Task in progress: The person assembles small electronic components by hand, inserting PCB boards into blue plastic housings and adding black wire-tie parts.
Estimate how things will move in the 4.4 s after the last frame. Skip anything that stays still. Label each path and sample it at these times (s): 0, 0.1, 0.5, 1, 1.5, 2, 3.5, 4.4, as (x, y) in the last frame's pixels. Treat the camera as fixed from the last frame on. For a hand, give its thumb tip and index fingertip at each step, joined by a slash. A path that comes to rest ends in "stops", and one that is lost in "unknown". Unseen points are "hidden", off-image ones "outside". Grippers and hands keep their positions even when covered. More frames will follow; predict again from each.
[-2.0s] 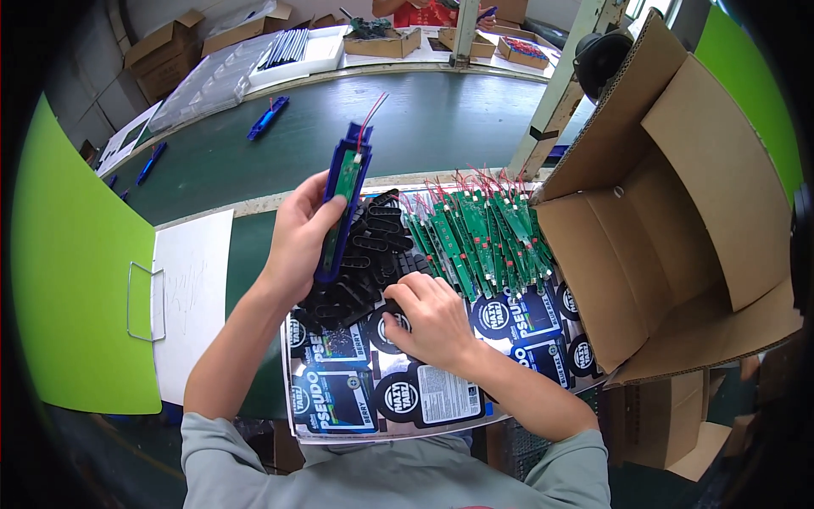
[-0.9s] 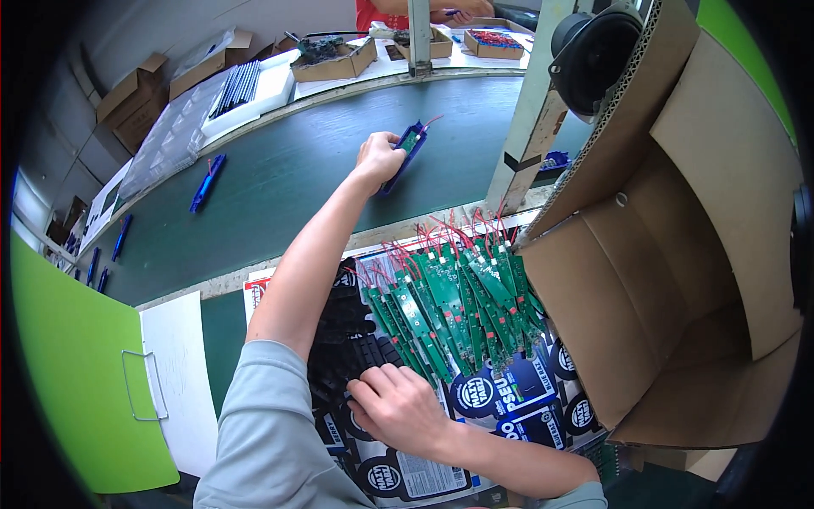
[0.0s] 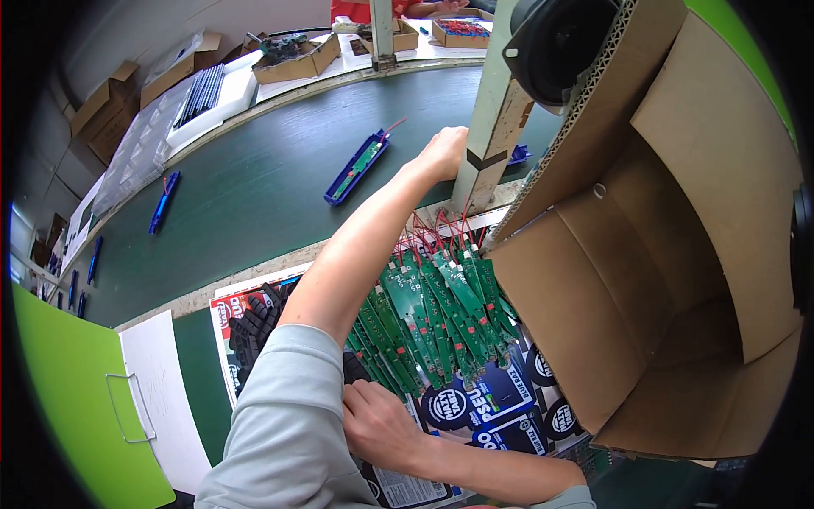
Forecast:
blue plastic housing: (516, 155) (515, 159) (366, 156) (207, 434) (262, 462) (268, 475) (284, 475) (246, 487)
black oval plastic insert: hidden hidden hidden (349, 372) (369, 365) (321, 421) (339, 402) (323, 400)
green circuit board with red wires: hidden hidden hidden hidden hidden hidden (489, 302) (316, 450)
left hand: (473, 153)/(471, 140) (471, 165)/(467, 154) (363, 155)/(377, 139) (261, 393)/(260, 351) (319, 413)/(320, 384) (329, 425)/(332, 395) (330, 421)/(336, 401) (299, 409)/(323, 384)
right hand: (340, 422)/(336, 402) (339, 420)/(341, 406) (337, 413)/(339, 410) (342, 384)/(341, 358) (384, 367)/(382, 347) (340, 414)/(330, 412) (470, 273)/(485, 263) (328, 441)/(322, 420)

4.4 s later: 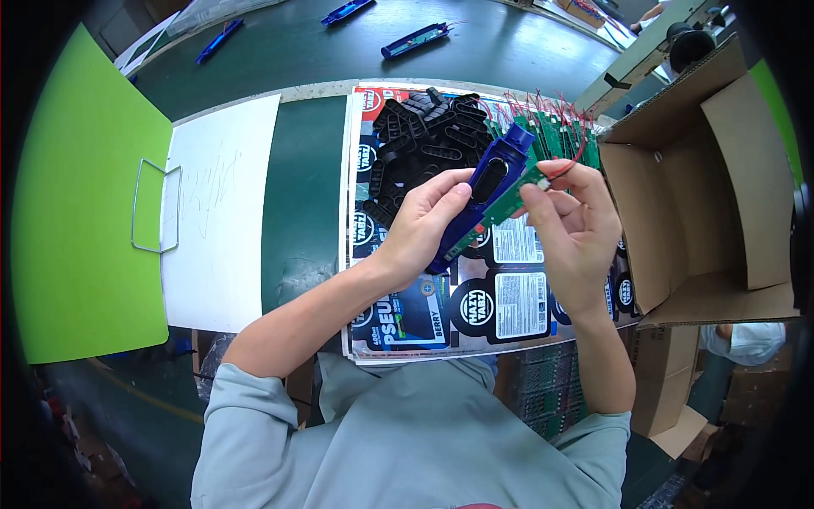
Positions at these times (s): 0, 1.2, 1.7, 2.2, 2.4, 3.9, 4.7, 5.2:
blue plastic housing: (481, 195) (481, 194) (481, 200) (482, 192) (481, 192) (410, 153) (406, 160) (369, 141)
black oval plastic insert: hidden hidden hidden hidden hidden (484, 179) (529, 162) (487, 168)
green circuit board with red wires: (499, 211) (483, 211) (480, 210) (484, 189) (481, 189) (413, 149) (407, 161) (372, 140)
left hand: (467, 182)/(485, 172) (468, 183)/(489, 173) (469, 186)/(489, 175) (479, 207)/(487, 178) (478, 206)/(488, 179) (419, 150)/(423, 130) (415, 156)/(417, 134) (393, 131)/(398, 119)
right hand: (527, 193)/(538, 164) (507, 193)/(517, 170) (501, 191)/(511, 170) (490, 178)/(529, 142) (491, 176)/(523, 144) (475, 183)/(485, 166) (534, 155)/(531, 154) (489, 183)/(491, 162)

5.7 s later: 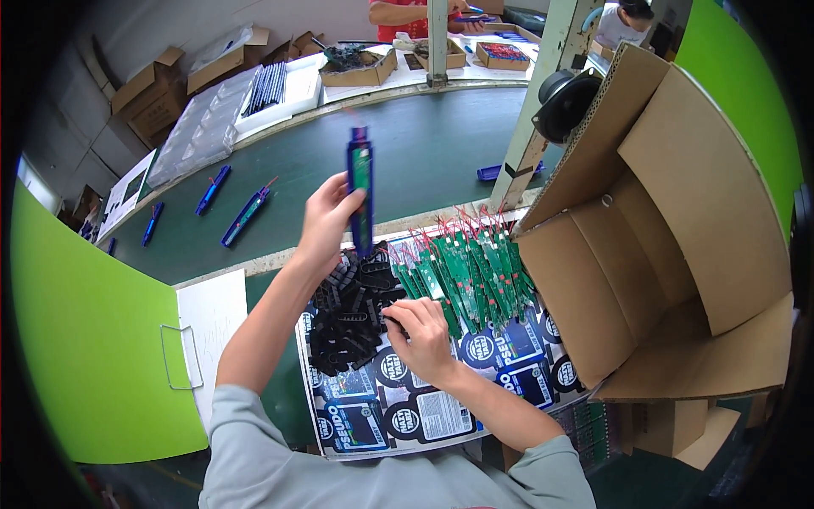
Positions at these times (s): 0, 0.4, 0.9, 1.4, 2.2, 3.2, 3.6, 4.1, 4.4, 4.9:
blue plastic housing: (361, 191) (433, 158) (455, 160) (420, 163) stops
blue plastic housing: (501, 172) (501, 172) (501, 172) (494, 165) (329, 301) (368, 332) (386, 328) (384, 336) (383, 335) (373, 344)
black oval plastic insert: (388, 318) hidden hidden hidden (404, 310) (401, 309) (411, 305) (408, 311) (396, 312) (394, 322)
green circuit board with red wires: (361, 188) (433, 157) (455, 158) (420, 163) stops
left hand: (362, 193)/(363, 176) (432, 160)/(427, 150) (447, 161)/(444, 152) (487, 176)/(484, 166) (352, 293)/(354, 270) (399, 318)/(402, 301) (403, 322)/(403, 307) (401, 324)/(401, 310) (394, 325)/(396, 310) (389, 330)/(396, 320)
right hand: (391, 322)/(388, 312) (385, 328)/(383, 317) (382, 334)/(383, 321) (386, 329)/(385, 316) (408, 313)/(408, 302) (411, 303)/(437, 274) (412, 306)/(422, 297) (407, 310)/(417, 301) (398, 314)/(411, 306) (485, 261)/(491, 254)

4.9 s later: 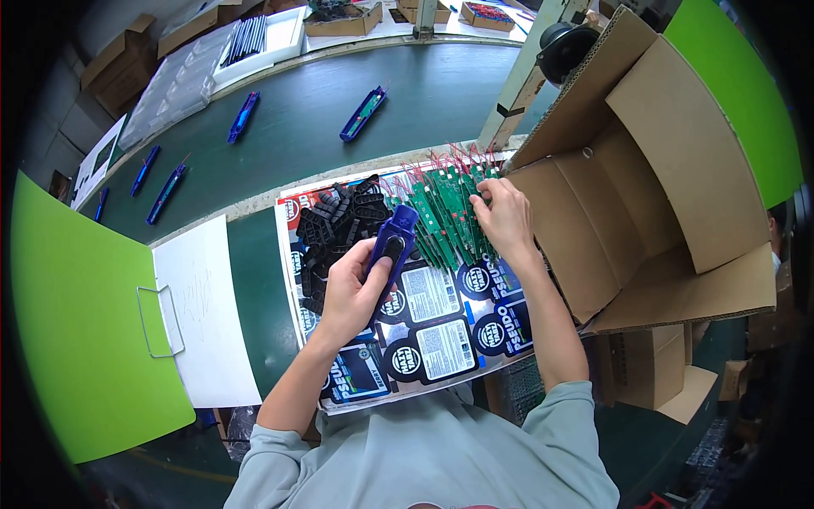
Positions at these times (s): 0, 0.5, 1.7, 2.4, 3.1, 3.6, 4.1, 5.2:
blue plastic housing: (389, 255) (376, 258) (401, 220) (407, 233) (416, 231) (391, 214) (368, 201) (452, 100)
black oval plastic insert: (392, 251) (377, 247) (409, 206) hidden hidden hidden hidden hidden
green circuit board with red wires: hidden (492, 197) (391, 237) (394, 242) (412, 226) (389, 220) (372, 201) (454, 97)
left hand: (388, 259)/(394, 249) (376, 253)/(384, 245) (391, 207)/(412, 189) (400, 220)/(420, 199) (420, 239)/(430, 211) (395, 214)/(404, 186) (369, 195)/(372, 179) (442, 106)/(441, 94)
right hand: (476, 196)/(481, 189) (496, 185)/(496, 166) (431, 218)/(437, 197) (423, 218)/(431, 194) (423, 220)/(457, 181) (507, 280)/(514, 271) (509, 284)/(513, 281) (511, 296)/(514, 292)

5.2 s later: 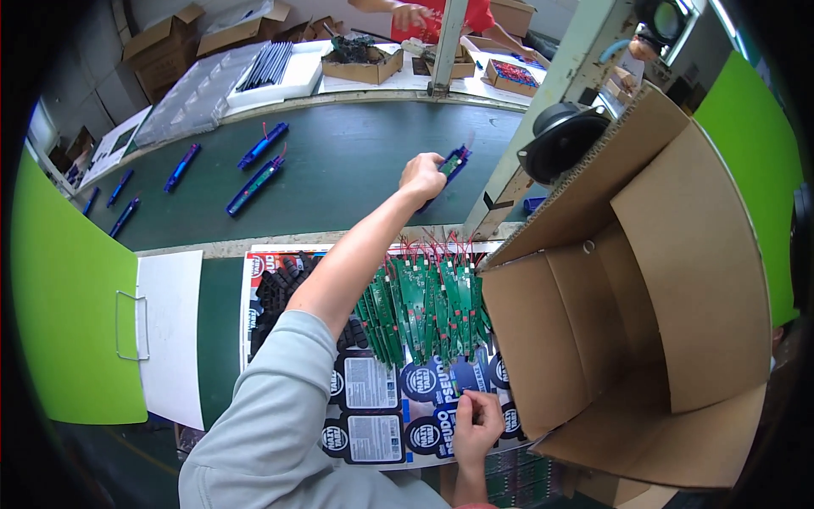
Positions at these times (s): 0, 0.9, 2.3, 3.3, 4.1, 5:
blue plastic housing: (444, 174) (381, 176) stops
green circuit board with red wires: (445, 172) (381, 176) stops
left hand: (437, 176)/(440, 162) (451, 175)/(442, 162) (281, 312)/(277, 268) (261, 300)/(257, 266) (232, 277)/(239, 256) (232, 362)/(235, 329)
right hand: (462, 397)/(466, 394) (468, 397)/(471, 395) (402, 418)/(417, 414) (383, 444)/(404, 433) (554, 415)/(554, 399) (576, 403)/(575, 385)

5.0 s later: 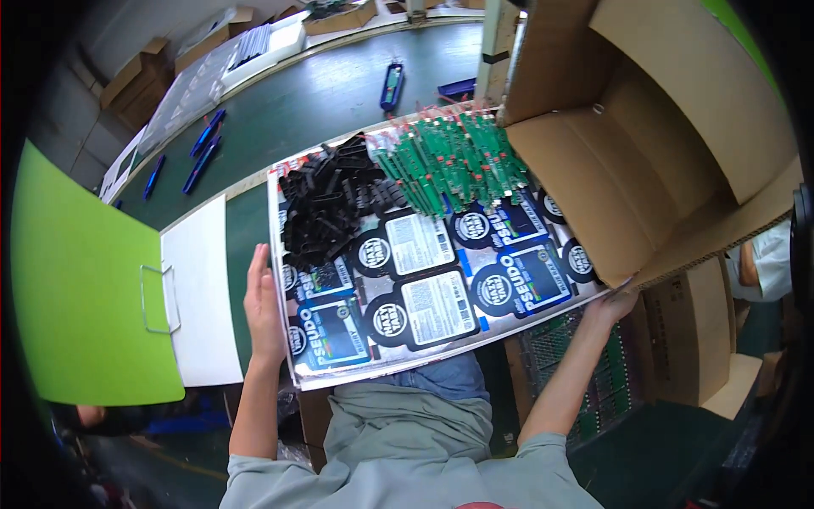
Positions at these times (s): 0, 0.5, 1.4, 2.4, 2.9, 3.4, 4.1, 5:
blue plastic housing: (459, 89) (459, 89) (459, 89) (431, 88) (345, 71) (249, 229) (264, 232) (283, 235)
black oval plastic insert: hidden hidden hidden hidden hidden hidden (343, 195) (303, 231)
left hand: (263, 274)/(266, 248) (303, 292)/(287, 250) (299, 290)/(291, 261) (415, 101)/(408, 83) (362, 87)/(346, 71) (289, 235)/(298, 223) (296, 239)/(300, 222) (314, 248)/(320, 231)
right hand: (639, 269)/(632, 252) (641, 271)/(637, 257) (634, 289)/(627, 268) (474, 268)/(481, 250) (478, 260)/(484, 247) (462, 259)/(469, 242) (352, 202)/(354, 185) (318, 222)/(310, 197)

